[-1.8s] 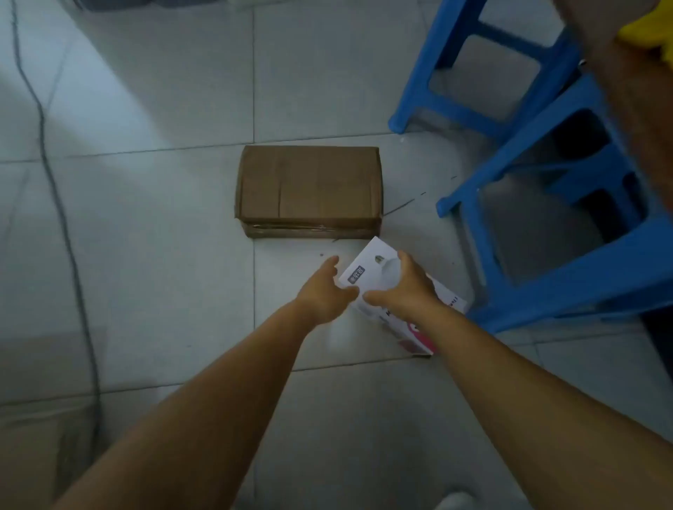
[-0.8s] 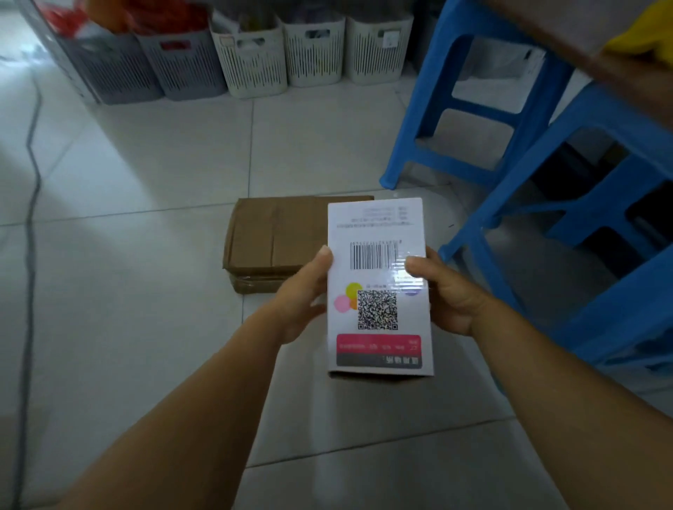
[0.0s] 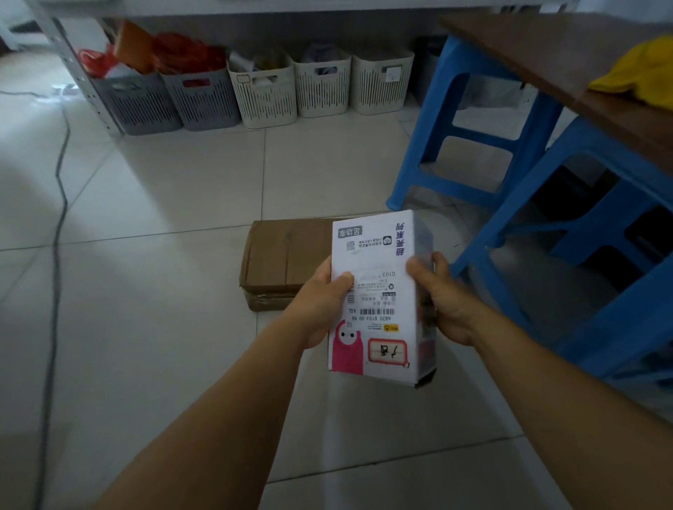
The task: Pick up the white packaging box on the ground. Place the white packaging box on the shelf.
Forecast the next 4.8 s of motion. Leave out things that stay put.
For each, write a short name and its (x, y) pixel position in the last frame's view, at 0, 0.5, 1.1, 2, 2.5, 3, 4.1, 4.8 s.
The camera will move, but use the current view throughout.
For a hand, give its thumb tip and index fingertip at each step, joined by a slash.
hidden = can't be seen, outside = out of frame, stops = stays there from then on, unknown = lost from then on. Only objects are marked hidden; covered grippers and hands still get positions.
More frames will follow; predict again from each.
white packaging box: (381, 298) (419, 308) (365, 265) (376, 221) (378, 213) (387, 156) hidden hidden
left hand: (352, 275)/(356, 256) (377, 319)/(375, 247) (360, 290)/(319, 247) (365, 267)/(353, 238) (364, 254)/(353, 232) (360, 149)/(378, 161) unknown
right hand: (402, 263)/(417, 256) (371, 332)/(385, 243) (348, 287)/(373, 201) (408, 221)/(387, 217) (414, 214)/(387, 213) (445, 159)/(401, 166) unknown

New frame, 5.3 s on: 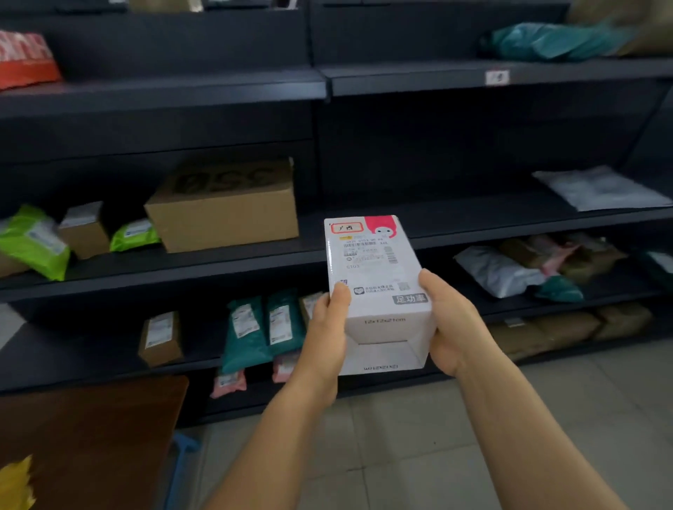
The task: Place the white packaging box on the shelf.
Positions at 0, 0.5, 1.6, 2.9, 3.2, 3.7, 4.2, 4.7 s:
white packaging box: (379, 294) (524, 227) (463, 109) (494, 18) (494, 17) outside hidden hidden
left hand: (348, 283)/(359, 285) (509, 214)/(491, 205) (425, 97)/(417, 93) outside/(483, 2) outside outside/(372, 15) (178, 171)/(179, 174) outside/(7, 421)
right hand: (416, 276)/(397, 281) (571, 220)/(539, 222) (513, 102)/(486, 108) outside/(497, 0) outside outside (241, 151)/(229, 166) (63, 339)/(62, 357)

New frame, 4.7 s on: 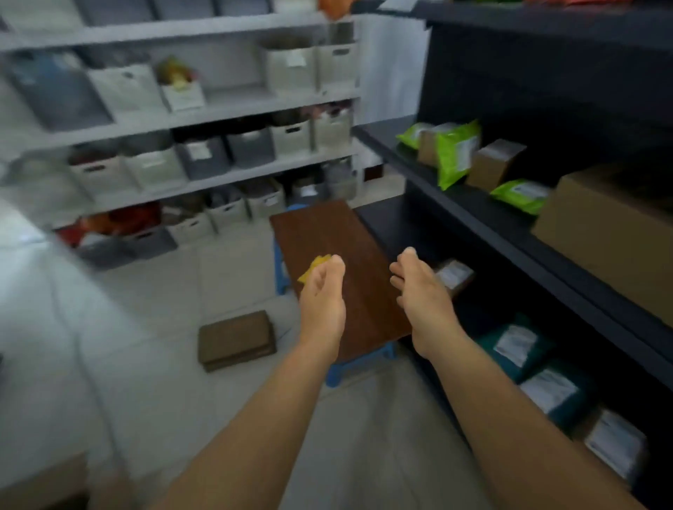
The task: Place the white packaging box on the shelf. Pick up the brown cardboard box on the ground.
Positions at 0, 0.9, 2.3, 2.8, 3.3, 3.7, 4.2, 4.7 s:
brown cardboard box: (237, 340) (237, 340) (229, 341) (216, 364) (216, 372) (206, 378) (204, 369) (223, 360)
left hand: (335, 255)/(346, 267) (122, 322)/(134, 326) (206, 354)/(192, 359) (188, 383)/(171, 385) (201, 381)/(204, 389) (180, 386)/(187, 386) (181, 371)/(174, 372) (190, 362)/(200, 359)
right hand: (406, 247)/(395, 252) (192, 287)/(188, 298) (245, 351)/(255, 330) (235, 386)/(239, 365) (219, 364)/(229, 338) (209, 374)/(229, 352) (193, 365)/(209, 353) (215, 366)/(224, 334)

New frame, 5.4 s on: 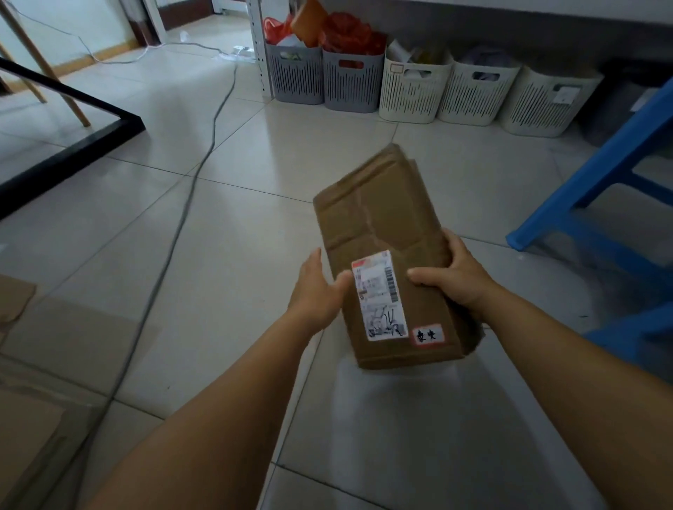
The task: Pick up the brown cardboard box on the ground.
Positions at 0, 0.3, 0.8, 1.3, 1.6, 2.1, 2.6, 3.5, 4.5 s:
brown cardboard box: (395, 261) (392, 263) (361, 251) (351, 250) (353, 243) (372, 242) (365, 252) (354, 236) (355, 215)
left hand: (353, 266)/(317, 242) (372, 284)/(371, 216) (367, 277)/(334, 212) (309, 240)/(306, 245) (307, 239)/(312, 247) (326, 249)/(320, 239) (331, 235)/(303, 229) (341, 258)/(295, 223) (316, 241)/(306, 233)
right hand: (406, 272)/(433, 230) (393, 296)/(389, 221) (380, 272)/(364, 210) (378, 256)/(427, 210) (401, 239)/(403, 233) (415, 232)/(405, 229) (406, 241)/(404, 231) (359, 259)/(373, 173) (384, 220)/(419, 181)

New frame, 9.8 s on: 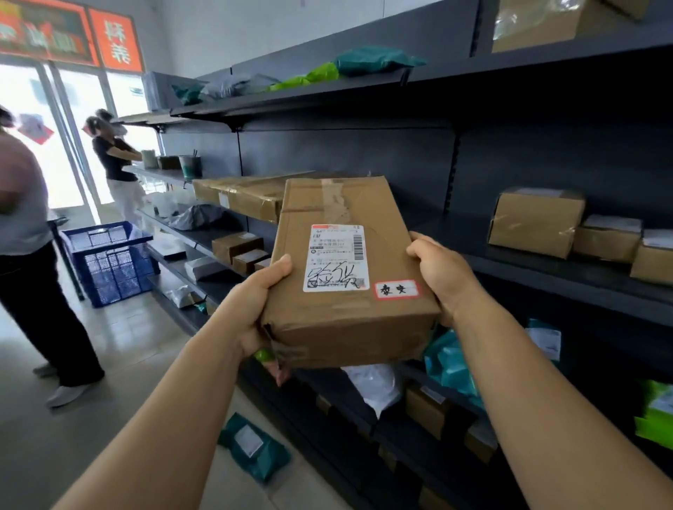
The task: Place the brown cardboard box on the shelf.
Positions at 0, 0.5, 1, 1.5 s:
brown cardboard box: (347, 273) (397, 195) (403, 200) (400, 203)
left hand: (291, 261)/(306, 274) (356, 157)/(376, 178) (371, 172)/(378, 187) (364, 165)/(365, 175)
right hand: (409, 253)/(387, 243) (441, 181)/(435, 178) (442, 185)/(435, 185) (436, 168)/(444, 182)

